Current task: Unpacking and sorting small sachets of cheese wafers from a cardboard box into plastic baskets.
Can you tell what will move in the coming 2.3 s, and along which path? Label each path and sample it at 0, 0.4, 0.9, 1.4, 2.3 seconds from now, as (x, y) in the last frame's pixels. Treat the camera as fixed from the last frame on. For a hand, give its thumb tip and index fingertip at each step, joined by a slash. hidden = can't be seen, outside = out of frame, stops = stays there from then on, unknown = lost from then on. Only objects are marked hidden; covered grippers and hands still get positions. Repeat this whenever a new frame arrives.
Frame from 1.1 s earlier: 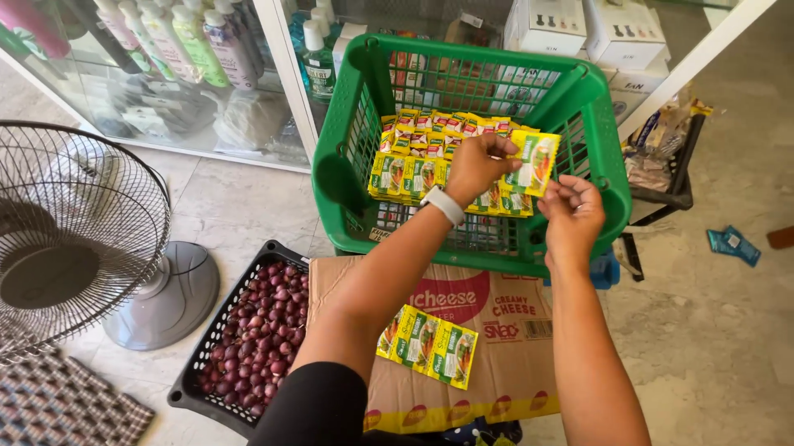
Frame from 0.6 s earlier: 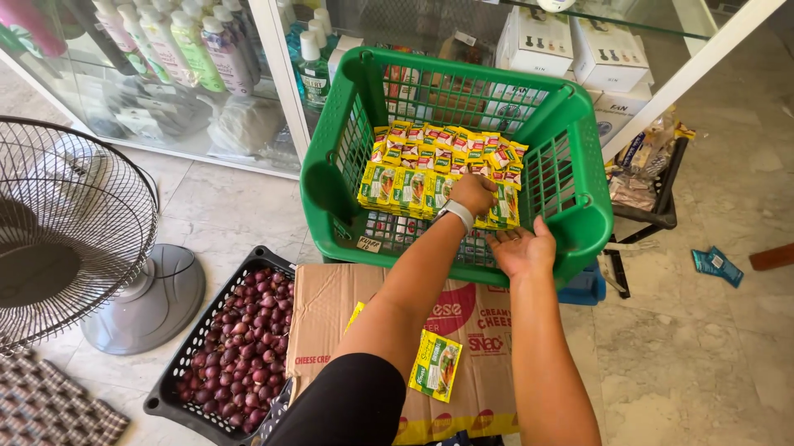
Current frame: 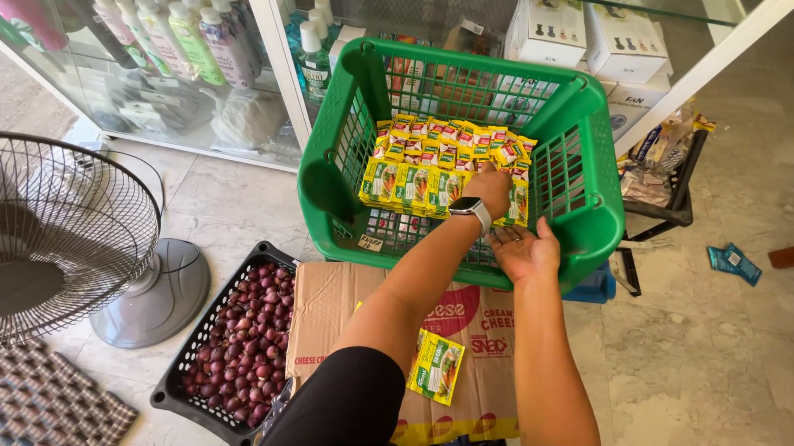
strip of yellow sachets: (426, 363) (426, 363) (426, 363) (402, 355) (386, 403)
left hand: (501, 194)/(506, 187) (506, 220)/(512, 199) (537, 212)/(541, 193) (376, 370)/(396, 311) (391, 375)/(380, 364)
right hand: (545, 216)/(507, 223) (543, 216)/(505, 220) (568, 222)/(538, 223) (418, 342)/(420, 320) (406, 366)/(413, 376)

